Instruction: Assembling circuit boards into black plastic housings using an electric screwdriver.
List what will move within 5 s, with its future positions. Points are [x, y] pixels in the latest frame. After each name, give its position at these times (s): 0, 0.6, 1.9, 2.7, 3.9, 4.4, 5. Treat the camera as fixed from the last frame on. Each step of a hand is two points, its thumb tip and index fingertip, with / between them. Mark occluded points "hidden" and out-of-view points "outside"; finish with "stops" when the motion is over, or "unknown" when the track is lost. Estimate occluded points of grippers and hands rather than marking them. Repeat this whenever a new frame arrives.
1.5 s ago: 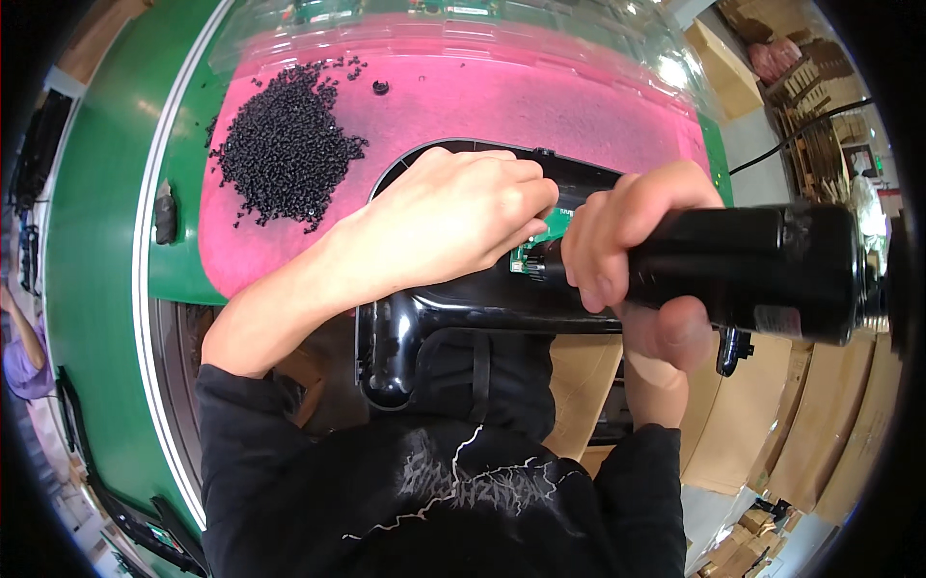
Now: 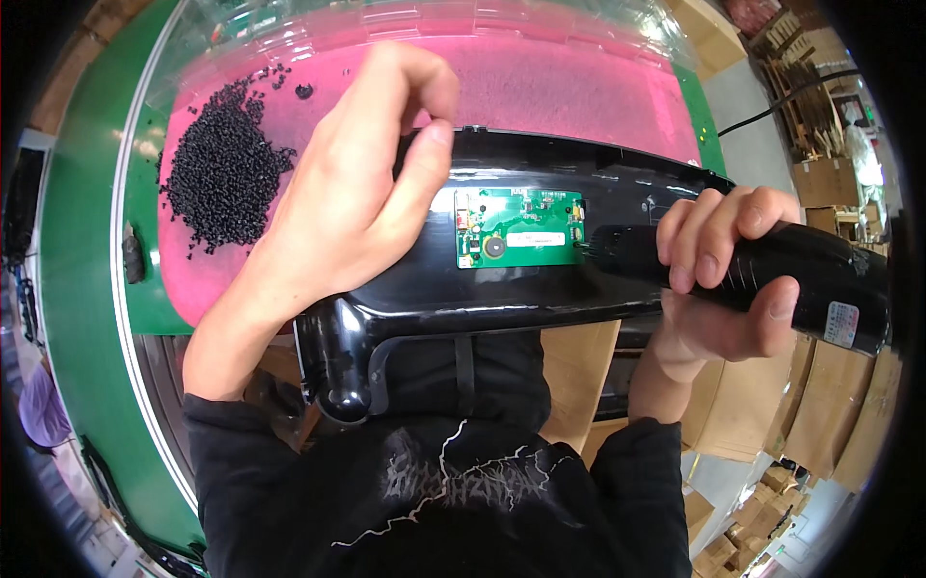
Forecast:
black electric screwdriver: [731, 272] [745, 264] [638, 102] stops
black plastic housing with circuit board: [514, 253] [517, 255] [539, 269] [268, 81] [99, 227] [59, 304] [59, 304]
black plastic housing: hidden hidden hidden [821, 444] [627, 317] [716, 318] [541, 251]
left hand: [438, 130]/[434, 94] [447, 135]/[486, 119] [418, 202]/[400, 191] [143, 299]/[133, 274] [50, 229]/[50, 208] [235, 117]/[255, 101] [461, 152]/[461, 93]
right hand: [798, 316]/[755, 205] [780, 312]/[714, 202] [594, 438]/[599, 433] [673, 494]/[770, 525] [597, 330]/[570, 325] [660, 361]/[655, 372] [689, 309]/[707, 300]

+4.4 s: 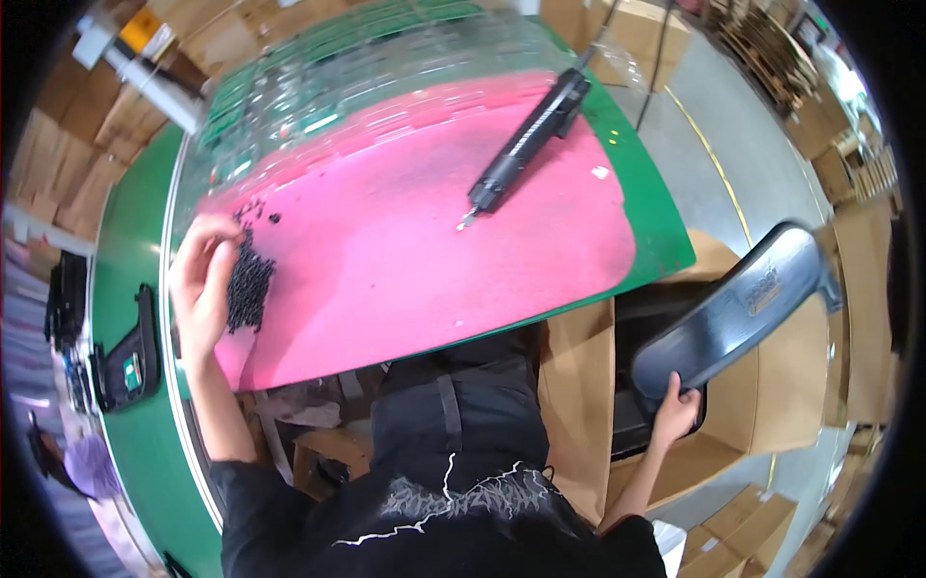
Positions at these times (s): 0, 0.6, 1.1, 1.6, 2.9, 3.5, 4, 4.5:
black plastic housing: [735, 311] [483, 300] [430, 302] [407, 291] stops
green circuit board: hidden hidden [388, 46] [340, 30] [444, 286] [436, 293] [433, 298] [422, 284]
left hand: [229, 248]/[237, 237] [370, 241]/[365, 198] [348, 251]/[339, 239] [329, 223]/[314, 190] [353, 323]/[354, 240] [370, 336]/[361, 272] [362, 337]/[358, 274] [354, 307]/[336, 256]
right hand: [683, 375]/[684, 388] [649, 311]/[660, 294] [357, 77]/[351, 52] [343, 38]/[324, 21] [470, 272]/[456, 244] [464, 309]/[449, 247] [465, 310]/[444, 249] [471, 306]/[450, 225]

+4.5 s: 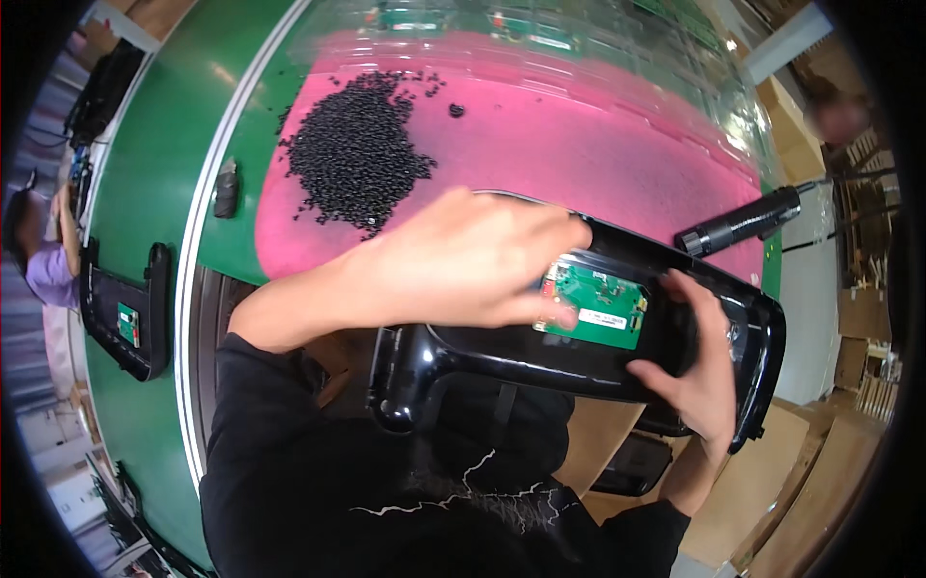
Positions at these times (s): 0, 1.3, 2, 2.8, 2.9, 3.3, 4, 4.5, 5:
black electric screwdriver: [739, 223] [739, 287] [743, 316] [751, 326] [751, 326] [757, 320] [779, 256] [785, 227] [733, 321]
green circuit board: [593, 303] [589, 284] stops
left hand: [559, 315]/[570, 241] [561, 238]/[577, 221] [569, 263]/[592, 244] [570, 260]/[578, 233] [570, 259]/[578, 232] [568, 238]/[574, 220] [549, 286]/[559, 264] [537, 279]/[548, 268] [547, 274]/[552, 247]
right hand: [643, 362]/[676, 278] [859, 322]/[817, 245] [843, 440]/[838, 320] [846, 456]/[853, 363] [846, 458]/[852, 361] [858, 457]/[857, 345] [861, 292]/[782, 221] [832, 249]/[742, 201] [833, 496]/[830, 343]

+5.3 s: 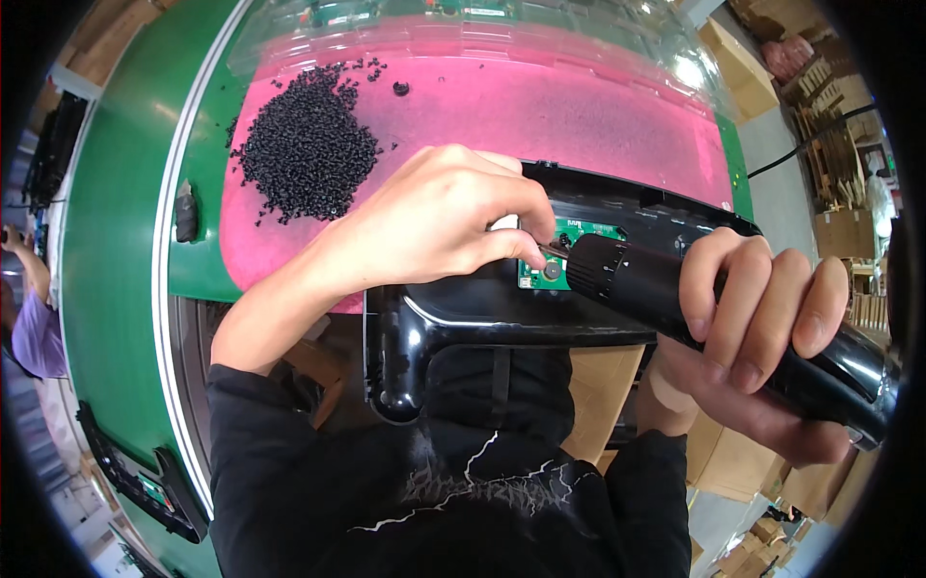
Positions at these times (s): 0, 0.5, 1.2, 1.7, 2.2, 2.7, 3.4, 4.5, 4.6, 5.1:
black electric screwdriver: [726, 321] [714, 229] [704, 256] [718, 259] [712, 291] [702, 295] [717, 297] [765, 290] [759, 289] [749, 286]
left hand: [536, 256]/[532, 229] [535, 202]/[517, 194] [522, 235]/[516, 215] [534, 244]/[538, 218] [532, 216]/[537, 202] [539, 228]/[526, 210] [523, 256]/[521, 233] [502, 283]/[549, 215] [503, 284]/[547, 219] [498, 284]/[538, 225]
right hand: [808, 485]/[811, 338] [825, 319]/[709, 186] [844, 382]/[760, 211] [874, 354]/[814, 226] [813, 419]/[724, 257] [751, 442]/[645, 256] [839, 430]/[778, 265] [837, 368]/[778, 263] [831, 366]/[773, 262] [810, 407]/[753, 263]

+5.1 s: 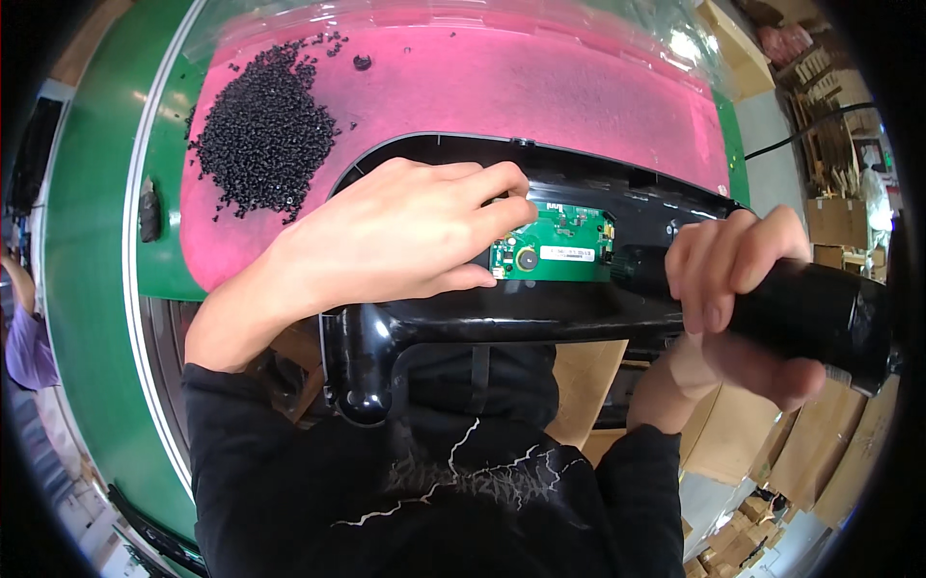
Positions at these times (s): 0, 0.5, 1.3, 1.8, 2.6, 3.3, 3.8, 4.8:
black electric screwdriver: [752, 296] [692, 283] [688, 283] [669, 96] stops
black plastic housing: [538, 263] [538, 263] [531, 267] [552, 268] [17, 259] [60, 249] [55, 318] [55, 318]
black plastic housing: hidden hidden hidden hidden [626, 318] [638, 328] [748, 180] [533, 230]
green circuit board: [550, 243] [550, 243] [550, 243] [551, 250] [17, 258] [37, 298] [54, 325] [54, 325]
left hand: [474, 274]/[517, 211] [480, 271]/[513, 212] [502, 248]/[527, 200] [459, 168]/[449, 143] [47, 383]/[52, 362] [52, 283]/[58, 263] [169, 119]/[184, 75] [437, 133]/[422, 122]
right hand: [806, 444]/[758, 271] [813, 412]/[729, 261] [765, 471]/[647, 275] [800, 274]/[785, 276] [618, 341]/[608, 338] [652, 326]/[648, 323] [729, 362]/[735, 362] outside

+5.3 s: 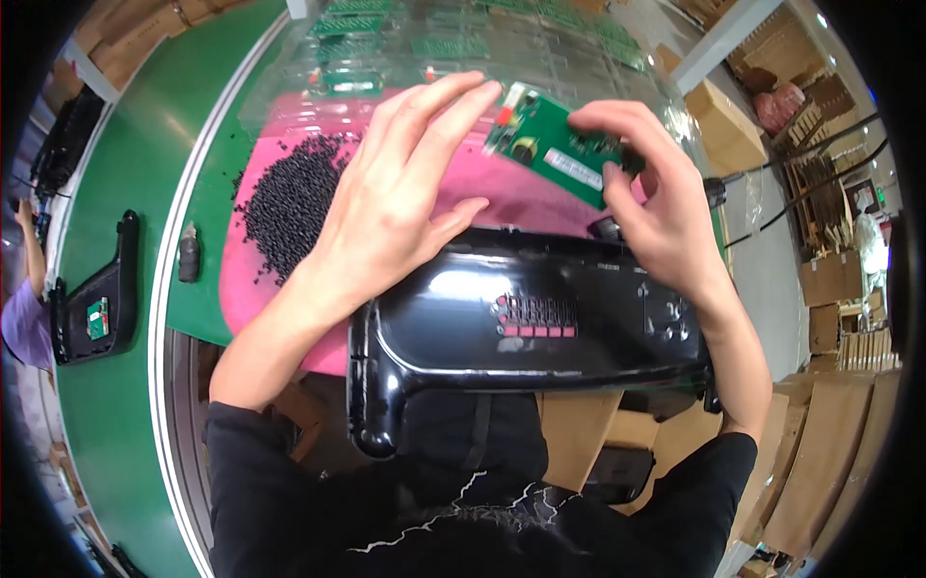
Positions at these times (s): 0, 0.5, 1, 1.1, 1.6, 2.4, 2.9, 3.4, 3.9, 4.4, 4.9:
black electric screwdriver: [658, 211] [658, 211] [658, 211] [658, 211] [658, 211] [658, 211] [658, 211] [636, 164] [616, 201] [629, 236] [609, 229]
green circuit board: [557, 144] [587, 268] [572, 282] [570, 291] [542, 325] [517, 305] [525, 289] stops
left hand: [470, 198]/[503, 100] [510, 291]/[564, 220] [507, 307]/[555, 219] [500, 315]/[548, 229] [479, 359]/[497, 282] [454, 333]/[481, 259] [367, 201]/[374, 173] [353, 206]/[364, 194] [480, 227]/[492, 211] [486, 226]/[510, 206] [488, 244]/[505, 209]
right hand: [622, 164]/[587, 118] [649, 273]/[647, 220] [653, 303]/[659, 264] [621, 352]/[650, 274] [589, 362]/[608, 297] [568, 337]/[581, 276] [701, 225]/[717, 183] [646, 144]/[656, 124] [721, 172]/[673, 120] [771, 297]/[759, 208] [743, 304]/[733, 209]

